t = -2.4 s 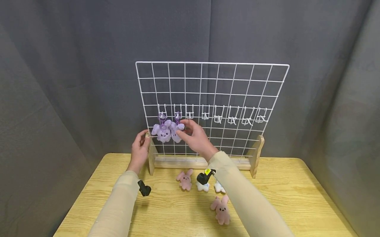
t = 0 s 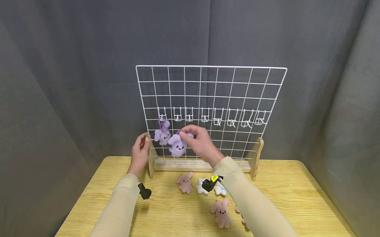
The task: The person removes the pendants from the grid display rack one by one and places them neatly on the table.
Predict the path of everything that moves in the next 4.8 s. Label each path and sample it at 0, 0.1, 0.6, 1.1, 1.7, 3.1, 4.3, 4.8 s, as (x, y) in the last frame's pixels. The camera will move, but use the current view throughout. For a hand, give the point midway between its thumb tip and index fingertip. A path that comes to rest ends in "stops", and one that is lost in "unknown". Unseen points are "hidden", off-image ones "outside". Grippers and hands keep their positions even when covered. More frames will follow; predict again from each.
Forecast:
purple plush bunny pendant: (178, 146) (178, 146) (181, 149) (188, 152) (192, 155) (199, 190) (198, 208) (197, 213)
right hand: (181, 133) (182, 133) (188, 138) (195, 142) (199, 147) (201, 174) (200, 191) (199, 196)

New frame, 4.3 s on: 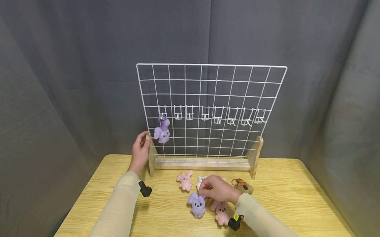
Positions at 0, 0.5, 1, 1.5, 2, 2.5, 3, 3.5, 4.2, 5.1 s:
right hand: (200, 189) (199, 194) (199, 195) (200, 184) (193, 163) (183, 147) (177, 136) (173, 129) (168, 127) (165, 127)

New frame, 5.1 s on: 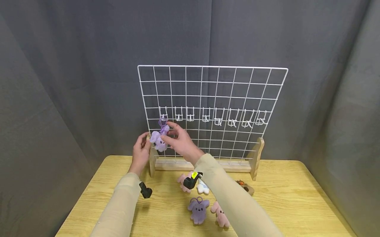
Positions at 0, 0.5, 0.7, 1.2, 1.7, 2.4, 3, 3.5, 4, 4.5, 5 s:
purple plush bunny pendant: (160, 141) (162, 135) (161, 137) (159, 140) (159, 145) (161, 152) (165, 160) (168, 168) (170, 184) (172, 200) (171, 207)
right hand: (166, 129) (164, 129) (164, 128) (164, 130) (164, 134) (166, 144) (171, 151) (173, 158) (173, 172) (173, 186) (176, 194)

